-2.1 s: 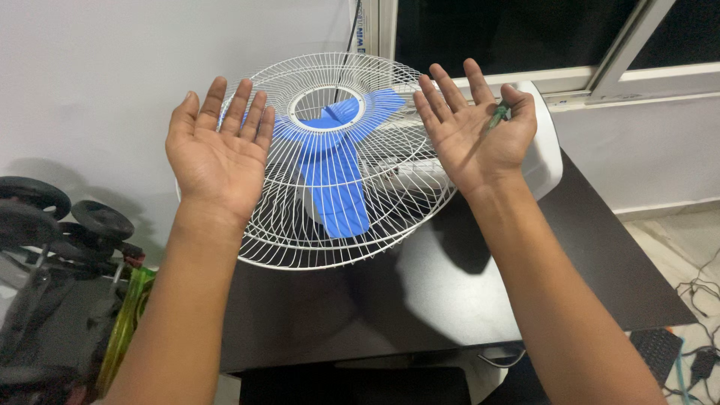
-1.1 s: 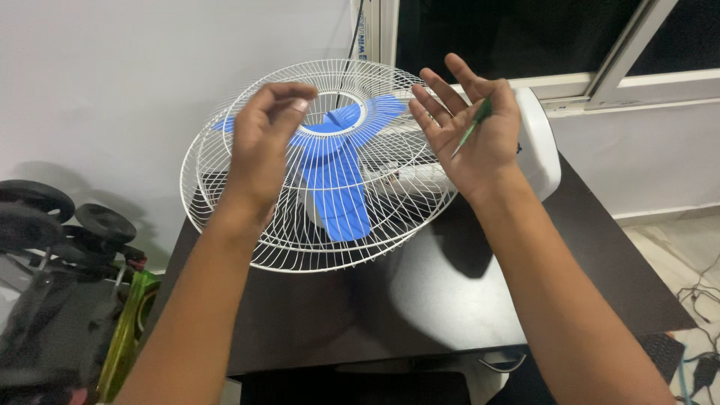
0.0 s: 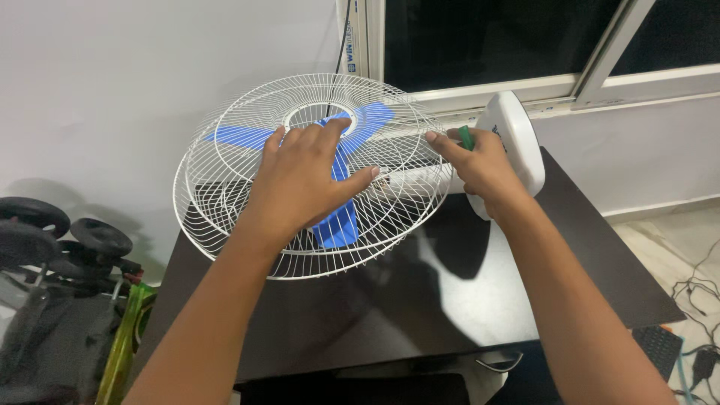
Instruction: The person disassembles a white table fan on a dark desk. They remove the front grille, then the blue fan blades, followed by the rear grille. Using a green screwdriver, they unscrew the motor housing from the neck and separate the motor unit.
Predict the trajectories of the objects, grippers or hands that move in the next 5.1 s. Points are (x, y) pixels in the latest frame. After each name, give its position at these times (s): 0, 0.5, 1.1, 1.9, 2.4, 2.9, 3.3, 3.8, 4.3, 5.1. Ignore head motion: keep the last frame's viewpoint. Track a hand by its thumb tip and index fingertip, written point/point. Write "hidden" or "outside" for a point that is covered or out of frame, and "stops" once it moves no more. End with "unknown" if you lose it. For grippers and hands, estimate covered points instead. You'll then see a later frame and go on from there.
green screwdriver: (465, 138) (466, 151) (483, 140) (576, 124) (631, 192) (669, 239) (692, 268) (591, 305) (573, 292) outside
white wire front grille: (321, 141) (325, 138) (328, 128) (392, 70) (649, 54) outside (605, 158) (537, 208) (528, 199) (527, 203)
blue fan blades: (323, 144) (323, 144) (323, 144) (323, 144) (323, 144) (323, 144) (297, 159) (283, 165) (287, 163) (290, 163)
white wire rear grille: (307, 194) (307, 194) (307, 194) (307, 194) (307, 194) (298, 184) (286, 185) (275, 189) (278, 187) (283, 189)
white table fan body: (405, 182) (405, 182) (405, 182) (405, 182) (405, 182) (405, 182) (374, 229) (332, 275) (329, 288) (332, 287)
left hand: (376, 173)/(340, 122) (369, 155)/(335, 122) (367, 147)/(338, 119) (407, 130)/(364, 59) (402, 272)/(374, 196) (306, 263)/(336, 234) (196, 250)/(210, 237) (173, 251)/(171, 216) (168, 249)/(158, 209) (193, 257)/(164, 190)
right hand: (430, 137)/(449, 145) (445, 144)/(445, 161) (455, 130)/(453, 145) (523, 128)/(506, 89) outside outside (672, 276)/(665, 244) (607, 305)/(570, 271) (588, 292)/(556, 265) outside/(380, 362)

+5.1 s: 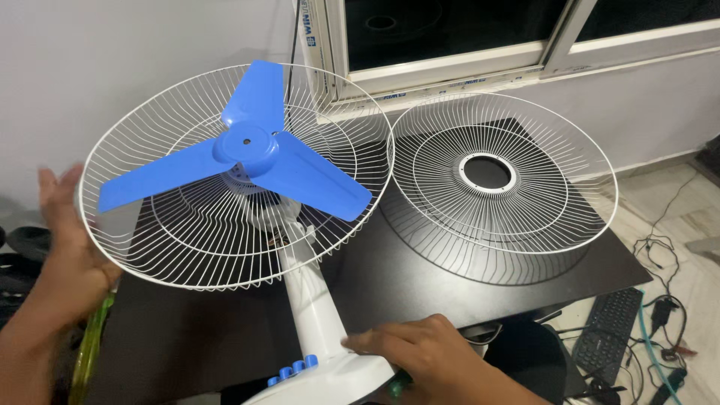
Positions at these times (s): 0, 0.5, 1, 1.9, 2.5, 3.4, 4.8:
green screwdriver: (396, 387) (411, 370) (480, 211) (336, 116) (312, 126) (315, 104) (547, 191)
blue fan blades: (248, 147) (251, 153) (236, 142) (250, 144) (252, 139) (249, 123) (510, 172)
white table fan body: (303, 275) (311, 274) (340, 227) (351, 231) stops
left hand: (145, 253)/(104, 182) (125, 209)/(162, 197) (147, 231)/(164, 214) (246, 225)/(197, 162) (254, 181)/(206, 118) (247, 120)/(236, 91) (117, 222)/(112, 216)
right hand: (366, 395)/(352, 345) (376, 389)/(359, 339) (456, 252)/(439, 210) (336, 144)/(336, 106) (319, 181)/(322, 121) (323, 153)/(309, 93) (520, 215)/(552, 175)

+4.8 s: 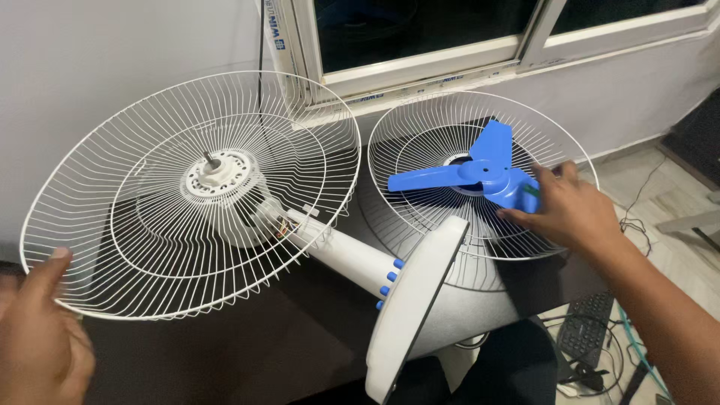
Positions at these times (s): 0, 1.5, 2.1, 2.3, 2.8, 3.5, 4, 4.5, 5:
green screwdriver: (529, 191) hidden hidden (342, 150) (283, 126) hidden hidden (295, 132) (310, 138)
white wire rear grille: (212, 180) (188, 27) (230, 98) (254, 92) (197, 97) (202, 86) (215, 89) (204, 72) (211, 84)
white table fan body: (326, 245) (269, 196) (274, 210) stops
white plastic lock nut: (214, 172) (214, 172) (214, 172) (214, 172) (252, 113) (258, 103) (258, 106) (259, 95) (254, 105)
left hand: (55, 256)/(51, 248) outside outside outside unknown
right hand: (502, 218)/(533, 174) (359, 293)/(316, 250) (304, 320)/(310, 263) (271, 189)/(322, 125) (216, 149)/(271, 86) (230, 136)/(235, 79) (242, 165)/(216, 85) (243, 127)/(249, 73) (270, 116)/(260, 80)

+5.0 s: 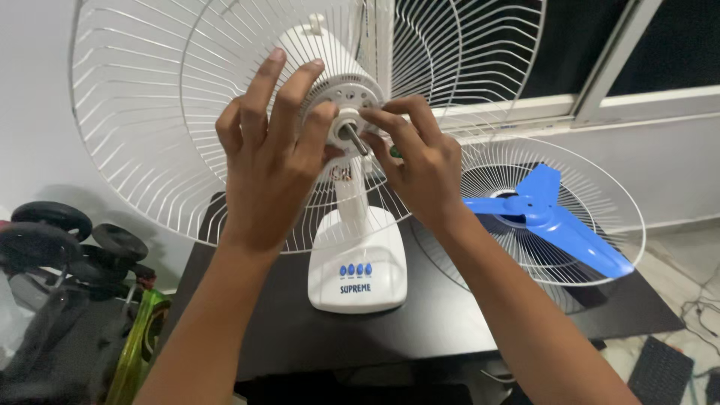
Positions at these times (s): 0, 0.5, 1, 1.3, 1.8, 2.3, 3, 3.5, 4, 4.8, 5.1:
green screwdriver: (395, 152) (383, 152) (393, 148) (384, 154) (394, 153) (387, 158) (402, 150) (421, 144) (409, 152) stops
left hand: (346, 144)/(320, 119) (350, 144)/(315, 133) (351, 144)/(315, 126) (351, 146)/(317, 121) (356, 143)/(312, 141) (353, 147)/(320, 113) (356, 144)/(315, 133) (358, 150)/(314, 123) (355, 146)/(331, 109) (359, 148)/(329, 113) (354, 151)/(322, 111)
right hand: (368, 134)/(369, 109) (369, 156)/(356, 100) (348, 144)/(371, 111) (344, 143)/(357, 101) (358, 143)/(372, 115) (367, 149)/(356, 104) (383, 136)/(374, 103) (400, 131)/(383, 113) (391, 140)/(370, 109) (370, 128)/(356, 106) (383, 130)/(366, 145)

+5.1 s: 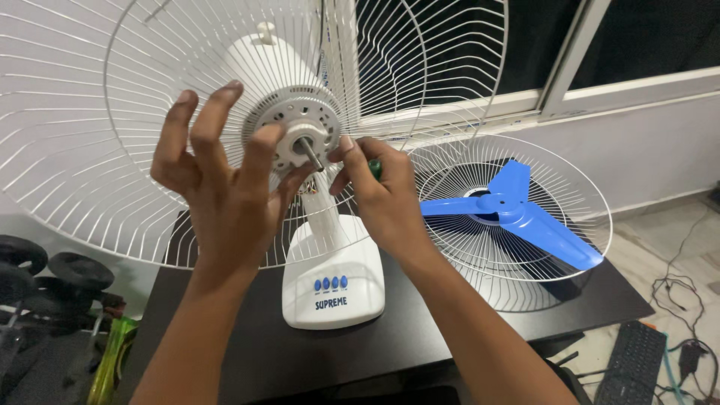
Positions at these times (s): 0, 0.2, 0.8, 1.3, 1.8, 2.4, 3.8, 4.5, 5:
green screwdriver: (374, 168) (374, 168) (372, 176) (370, 171) (392, 167) (384, 168) (391, 170) (394, 164) (347, 187)
left hand: (316, 167)/(276, 127) (315, 170)/(272, 165) (316, 163)/(292, 128) (316, 171)/(273, 148) (320, 163)/(286, 130) (319, 171)/(271, 160) (320, 164)/(270, 162) (316, 164)/(276, 148) (317, 164)/(276, 159)
right hand: (345, 143)/(330, 159) (342, 141)/(327, 145) (335, 148)/(318, 131) (340, 143)/(320, 157) (359, 137)/(335, 148) (351, 139)/(327, 137) (361, 143)/(340, 116) (362, 130)/(334, 120) (325, 185)/(321, 117)

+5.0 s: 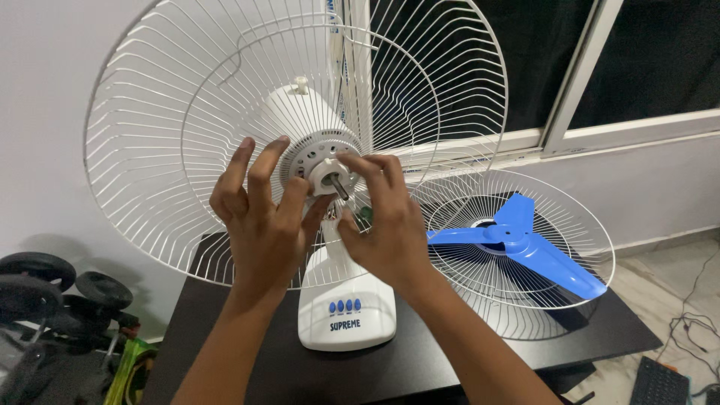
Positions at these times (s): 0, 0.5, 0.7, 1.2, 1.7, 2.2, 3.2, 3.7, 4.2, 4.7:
green screwdriver: (366, 215) (350, 214) (344, 213) (346, 213) (348, 213) hidden hidden (514, 241) (485, 207) (565, 230)
white wire rear grille: (322, 164) (321, 166) (320, 166) (319, 166) (321, 164) (322, 163) (316, 162) (324, 165) (335, 169) (402, 205)
white plastic lock nut: (330, 178) (327, 181) (325, 180) (328, 177) (327, 179) (334, 180) (498, 270) stops
left hand: (338, 194)/(304, 190) (234, 191)/(198, 163) (188, 191)/(72, 158) (156, 198)/(88, 158) (157, 198)/(86, 155) (154, 205)/(91, 170) (155, 208)/(142, 187) (150, 223)/(106, 202) (165, 223)/(106, 207) (233, 268)/(182, 234)
right hand: (346, 212)/(346, 155) (319, 202)/(331, 155) (327, 197)/(329, 159) (335, 193)/(310, 183) (322, 196)/(334, 161) (330, 192)/(319, 188) (497, 286)/(511, 275) (474, 242)/(472, 227) (456, 189)/(454, 181) (536, 210)/(528, 201)

